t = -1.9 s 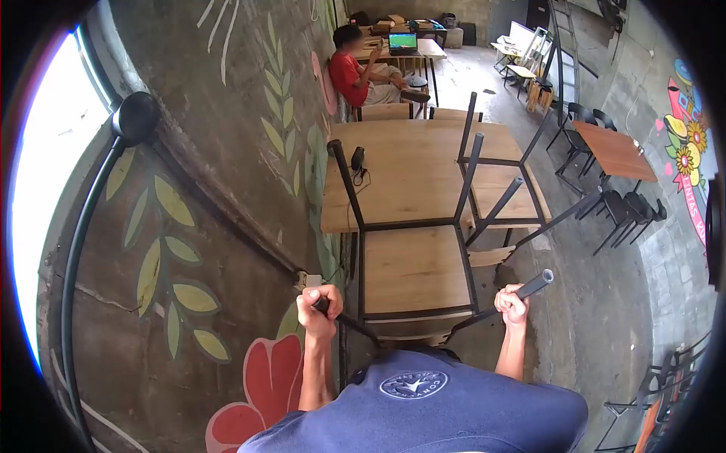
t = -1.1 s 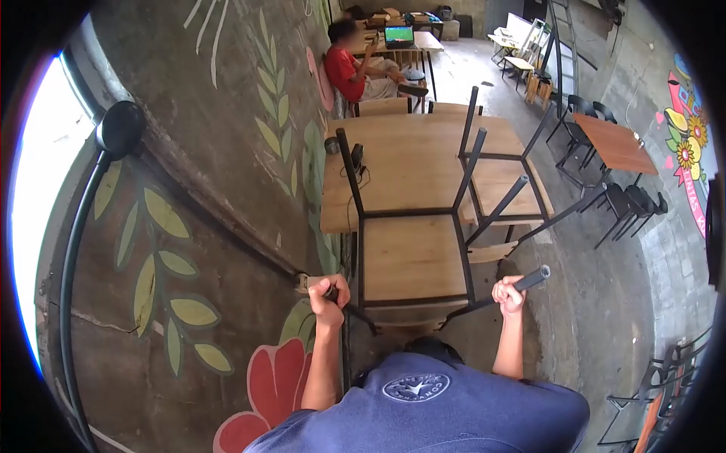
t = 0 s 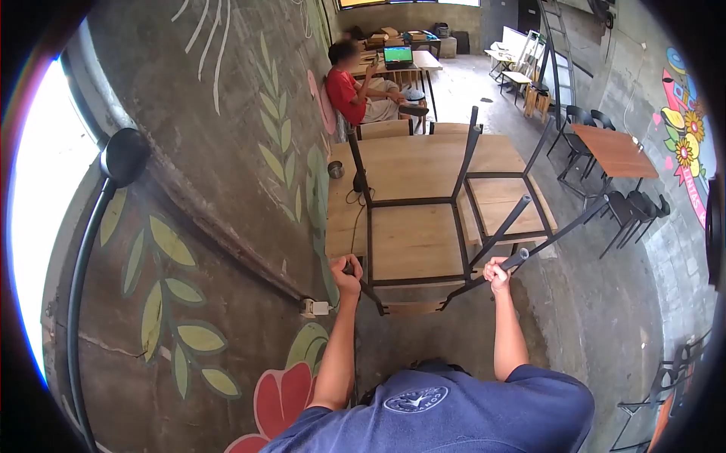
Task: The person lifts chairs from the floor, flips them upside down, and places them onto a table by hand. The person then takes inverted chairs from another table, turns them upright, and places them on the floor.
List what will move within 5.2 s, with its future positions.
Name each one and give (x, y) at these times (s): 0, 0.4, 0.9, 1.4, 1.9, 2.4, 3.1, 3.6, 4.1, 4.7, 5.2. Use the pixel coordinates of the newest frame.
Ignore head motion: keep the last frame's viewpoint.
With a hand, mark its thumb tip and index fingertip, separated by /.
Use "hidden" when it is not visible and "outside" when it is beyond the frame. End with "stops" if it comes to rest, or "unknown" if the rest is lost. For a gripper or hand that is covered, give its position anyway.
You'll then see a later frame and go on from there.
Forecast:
wooden chair with black metal frame: (416, 241) (414, 234) (415, 230) (414, 230) (415, 230) (416, 228) (416, 222) stops
left hand: (340, 257)/(353, 274) (339, 238)/(350, 252) (336, 229)/(350, 243) (336, 234)/(350, 248) (336, 229)/(350, 243) (343, 224)/(356, 241) (346, 213)/(360, 225) (439, 351)/(442, 353) (538, 342)/(541, 344) (570, 303)/(571, 308) (623, 265)/(622, 270)
right hand: (491, 266)/(491, 267) (486, 253)/(488, 254) (485, 245)/(486, 250) (511, 229)/(531, 216) (514, 218)/(515, 221) (516, 208)/(518, 212) (515, 234)/(529, 229) (478, 419)/(477, 423) (560, 384)/(555, 386) (574, 389)/(567, 393) (599, 365)/(594, 367)

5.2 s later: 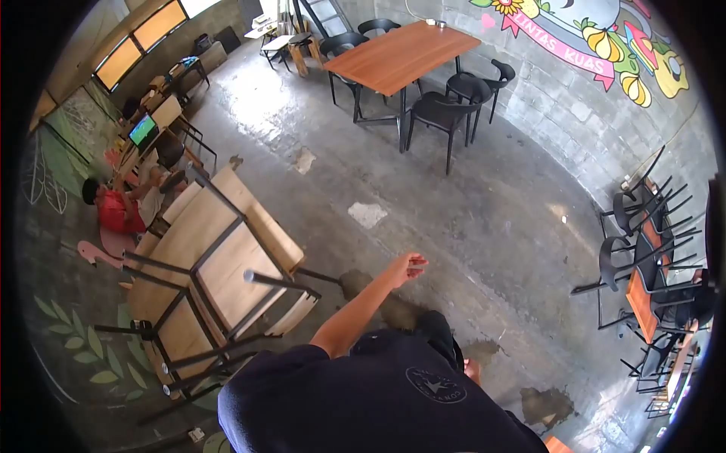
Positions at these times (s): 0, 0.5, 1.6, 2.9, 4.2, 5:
black plastic armchair: (438, 111) (438, 111) (438, 111) (441, 112) (447, 123) (447, 117)
left hand: (416, 254)/(421, 259) (399, 165)/(406, 166) (443, 96)/(447, 96) (469, 105)/(477, 115) (453, 113)/(457, 117) (478, 92)/(478, 94)
right hand: (469, 356)/(463, 360) (505, 237)/(503, 243) (514, 135)/(514, 143) (482, 92)/(486, 95) (482, 93)/(481, 94) (490, 85)/(490, 85)

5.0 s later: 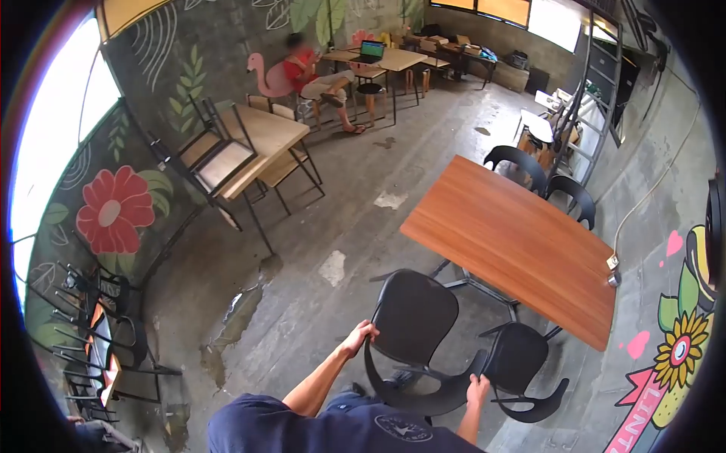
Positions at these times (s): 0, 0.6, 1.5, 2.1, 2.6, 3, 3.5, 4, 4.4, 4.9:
black plastic armchair: (413, 319) (348, 343) (346, 367) (352, 369) (361, 385) (380, 399) (400, 384) (414, 377) (443, 349) (451, 316)
left hand: (375, 330)/(376, 332) (352, 345)/(358, 344) (299, 365)/(281, 355) (269, 364)/(275, 376) (342, 414)/(334, 415) (356, 430)/(356, 430) (327, 386)/(332, 385) (319, 360)/(325, 370) (362, 332)/(346, 344) (411, 284)/(393, 290)
right hand: (473, 377)/(476, 378) (440, 398)/(445, 398) (384, 416)/(384, 414) (425, 415)/(426, 412) (383, 421)/(398, 406) (291, 416)/(300, 409) (371, 401)/(386, 412) (423, 404)/(432, 416) (514, 381)/(514, 396) (532, 352)/(530, 361)

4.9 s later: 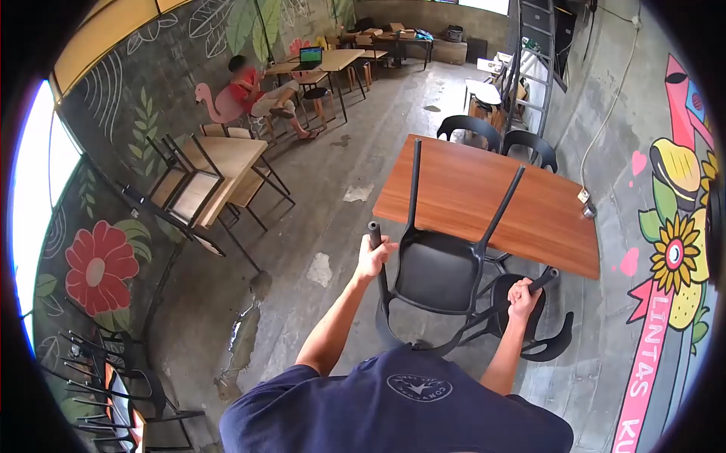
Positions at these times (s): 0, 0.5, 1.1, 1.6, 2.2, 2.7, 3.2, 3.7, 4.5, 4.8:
black plastic armchair: (438, 273) (445, 260) (458, 227) (463, 214) (462, 207) stops
black plastic armchair: (509, 308) (509, 308) (509, 308) (509, 308) (509, 308) (509, 308) (509, 308) (509, 308) (502, 322) (502, 325)
left hand: (391, 246)/(376, 256) (403, 234)/(385, 246) (418, 210)/(411, 223) (423, 196)/(418, 208) (417, 180)/(415, 187) (397, 265)/(397, 266) (387, 331)/(391, 331) (404, 353)/(411, 354) (471, 322)/(470, 327) (478, 330)/(477, 333)
right hand: (522, 282)/(522, 291) (534, 273)/(537, 286) (525, 246)/(527, 249) (526, 228)/(527, 230) (522, 214)/(524, 218) (510, 280)/(524, 272) (502, 349)/(507, 347) (479, 366)/(490, 361) (547, 351)/(546, 354) (547, 353)/(547, 356)

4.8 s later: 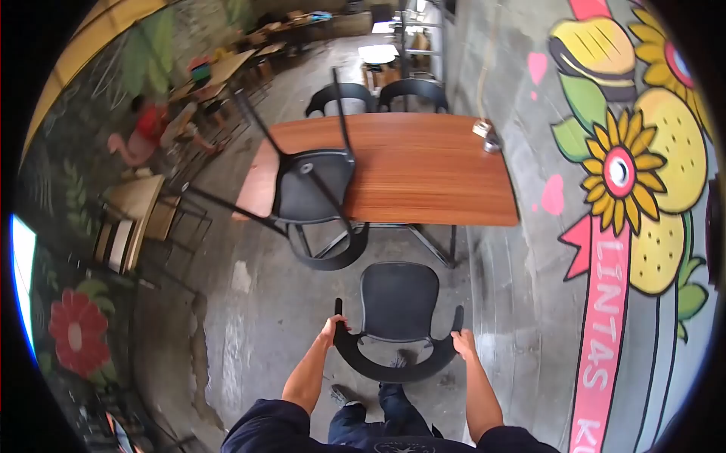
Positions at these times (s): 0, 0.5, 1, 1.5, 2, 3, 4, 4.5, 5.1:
black plastic armchair: (399, 302) (339, 354) (266, 419) (280, 441) (308, 426) (369, 448) (487, 363) (465, 265) (442, 183)
left hand: (344, 318)/(345, 321) (303, 378)/(306, 377) (288, 426)/(298, 430) (260, 437)/(239, 438) (231, 435)/(244, 441) outside (378, 338)/(367, 359) (382, 252)/(367, 280) (389, 193)/(378, 208)
right hand: (453, 331)/(458, 335) (441, 369)/(452, 367) outside/(317, 445) outside (399, 448)/(402, 447) outside (532, 385)/(536, 394) (534, 287)/(539, 296) (508, 223)/(513, 229)

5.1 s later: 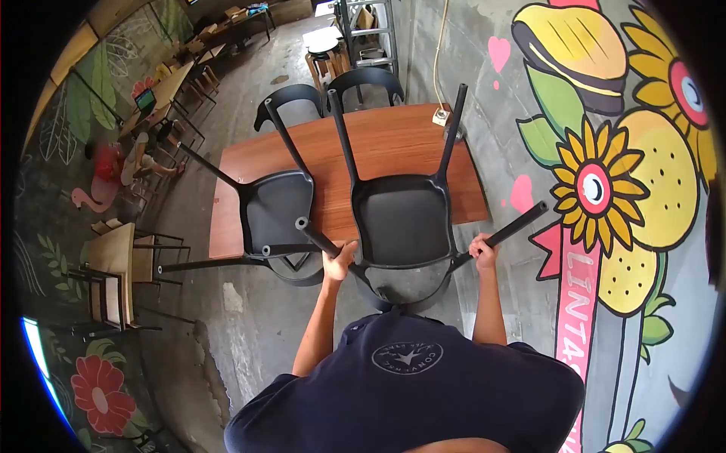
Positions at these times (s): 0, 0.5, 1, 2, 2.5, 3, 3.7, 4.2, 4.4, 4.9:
black plastic armchair: (403, 222) (396, 201) (338, 180) stops
left hand: (351, 242)/(343, 260) (356, 240)/(351, 251) (352, 252)/(336, 247) outside unknown
right hand: (476, 241)/(480, 247) (463, 232)/(463, 231) (457, 245)/(458, 246) (191, 425)/(178, 422) outside (99, 383)/(77, 368) (76, 258)/(68, 240) (98, 181)/(98, 175) (142, 173)/(141, 172) (190, 106)/(189, 108)

